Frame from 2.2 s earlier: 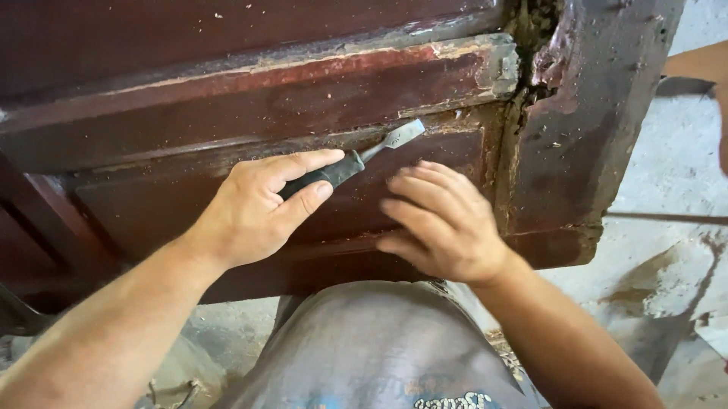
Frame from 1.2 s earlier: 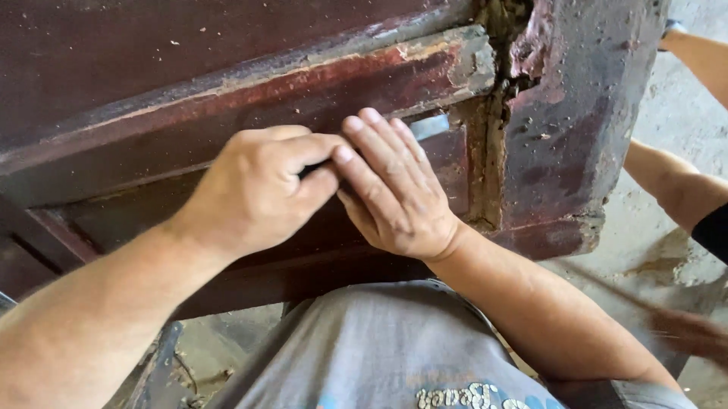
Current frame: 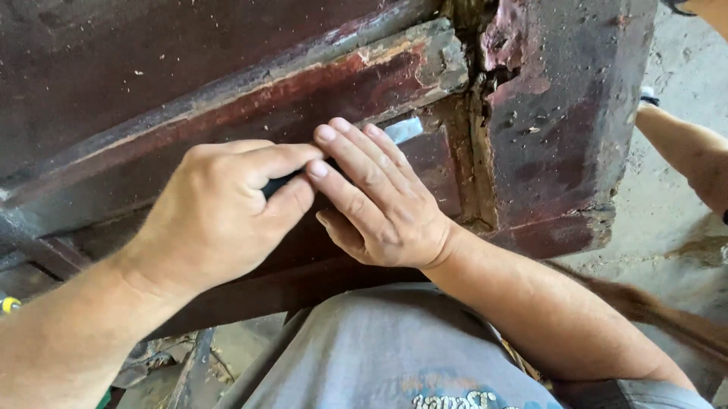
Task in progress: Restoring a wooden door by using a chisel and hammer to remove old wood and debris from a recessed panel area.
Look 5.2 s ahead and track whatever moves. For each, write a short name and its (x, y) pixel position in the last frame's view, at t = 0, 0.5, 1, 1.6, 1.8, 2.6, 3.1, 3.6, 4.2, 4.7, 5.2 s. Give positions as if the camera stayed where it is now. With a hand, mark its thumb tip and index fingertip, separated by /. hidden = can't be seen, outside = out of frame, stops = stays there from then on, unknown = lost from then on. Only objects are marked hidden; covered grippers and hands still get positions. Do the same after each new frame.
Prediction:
chisel with dark handle: (318, 162) (336, 156) (301, 176) (304, 169) (293, 174) (280, 181) (295, 178) (297, 185) (241, 215) (298, 202) (353, 182)
left hand: (312, 182)/(325, 152) (329, 173)/(340, 152) (290, 201)/(296, 170) (296, 193)/(299, 163) (287, 199)/(291, 166) (269, 205)/(278, 179) (292, 199)/(298, 166) (289, 205)/(295, 171) (231, 236)/(245, 202) (287, 216)/(304, 181) (348, 193)/(362, 161)
right hand: (322, 208)/(312, 162) (327, 200)/(331, 149) (309, 215)/(283, 179) (312, 210)/(291, 174) (309, 216)/(284, 178) (299, 220)/(270, 189) (299, 221)/(280, 179) (321, 249)/(307, 235) (328, 281)/(322, 271) (328, 288)/(325, 279) (333, 291)/(332, 281)

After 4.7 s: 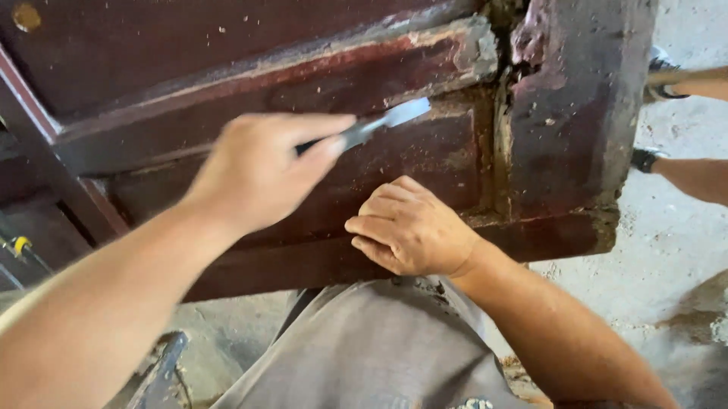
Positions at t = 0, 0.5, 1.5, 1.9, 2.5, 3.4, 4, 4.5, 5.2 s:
chisel with dark handle: (346, 137) (398, 124) (270, 188) (290, 216) (523, 115) (438, 115) (444, 111) (492, 96) (360, 127)
left hand: (337, 143)/(352, 124) (396, 127)/(406, 111) (252, 202)/(266, 171) (313, 281)/(278, 233) (257, 234)/(231, 216) stops
right hand: (352, 236)/(351, 227) (358, 239)/(357, 231) (352, 237)/(352, 226) (300, 295)/(311, 211) (547, 133)/(528, 110) (456, 124)/(435, 118) (460, 108)/(437, 115) (512, 100)/(491, 102) (383, 116)/(354, 132)

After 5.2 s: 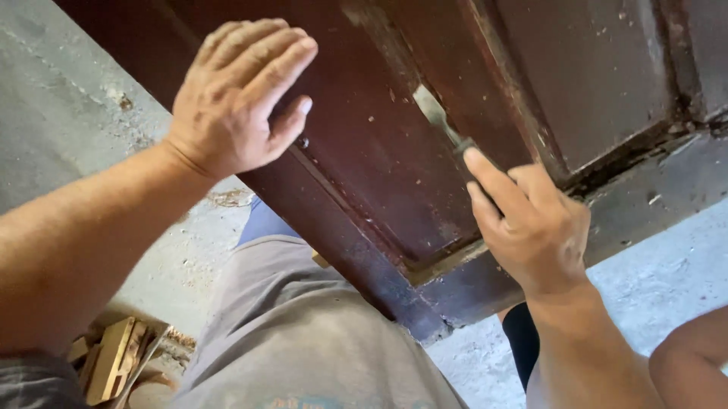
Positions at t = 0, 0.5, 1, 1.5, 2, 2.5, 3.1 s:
chisel with dark handle: (470, 157) (430, 103) (405, 82) outside (382, 198) (337, 191) (441, 342)
left hand: (312, 97)/(312, 44) (293, 93)/(297, 43) (276, 87)/(279, 39) (259, 91)/(260, 43) outside outside (176, 8)/(192, 15)
right hand: (483, 170)/(470, 157) (439, 126)/(430, 99) (414, 107)/(406, 78) (346, 11)/outside (379, 218)/(393, 193) (329, 211)/(334, 190) (430, 350)/(454, 339)

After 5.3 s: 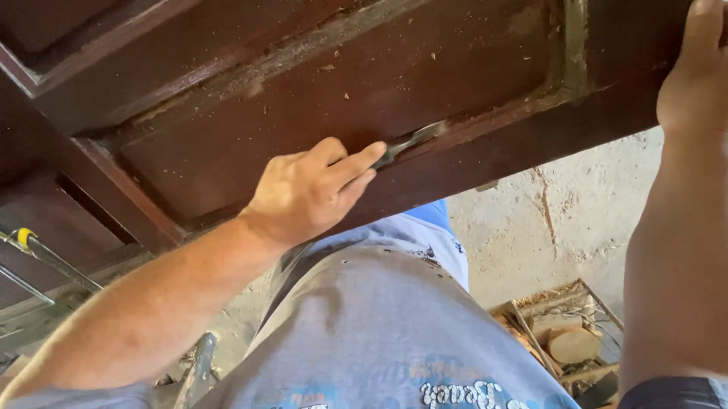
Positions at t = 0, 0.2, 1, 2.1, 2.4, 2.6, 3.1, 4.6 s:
chisel with dark handle: (375, 159) (372, 163) (375, 159) (373, 150) (375, 152) (373, 155) (348, 169) (387, 299)
left hand: (364, 177)/(373, 150) (363, 179)/(375, 152) (368, 170)/(380, 149) (368, 164)/(382, 142) (369, 170)/(381, 144) (368, 171)/(383, 143) (344, 180)/(357, 153) (379, 356)/(393, 289)

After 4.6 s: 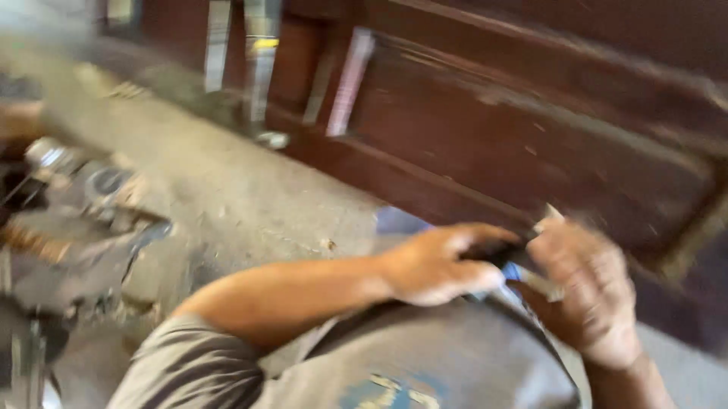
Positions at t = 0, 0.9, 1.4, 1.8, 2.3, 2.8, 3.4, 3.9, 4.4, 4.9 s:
chisel with dark handle: (512, 247) (694, 375) (704, 320) outside (677, 208) (632, 211) (636, 214) (634, 232) (629, 251) (652, 247)
claw hammer with black and yellow handle: (263, 48) (263, 48) (270, 54) (269, 234) (365, 359) (346, 354) (333, 355) (372, 308) (520, 334) (489, 325)
left hand: (491, 267)/(514, 247) (261, 108)/(247, 105) (269, 108)/(269, 115) (298, 225)/(303, 228) (365, 348)/(371, 344) (346, 350)/(348, 329) (337, 357)/(341, 345) (372, 348)/(370, 327) (475, 383)/(474, 345) (453, 366)/(455, 328)
right hand: (521, 276)/(543, 240) (670, 377)/outside (686, 327)/outside outside (659, 226)/(671, 191) (602, 230)/(612, 208) (607, 230)/(612, 210) (604, 243)/(598, 236) (603, 261)/(594, 254) (589, 267)/(586, 253)

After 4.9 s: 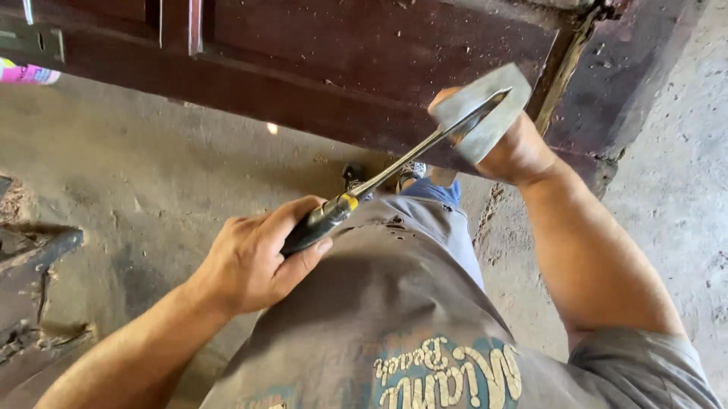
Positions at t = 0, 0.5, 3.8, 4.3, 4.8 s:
chisel with dark handle: (480, 88) (496, 77) (453, 128) (485, 96) (482, 82)
claw hammer with black and yellow handle: (349, 201) (303, 214) hidden (324, 240) (296, 223)
left hand: (320, 249)/(316, 211) (298, 256)/(287, 221) unknown
right hand: (434, 125)/(431, 112) (470, 92)/(461, 88) (424, 135)/(427, 141) (452, 111)/(446, 112) (451, 96)/(449, 98)

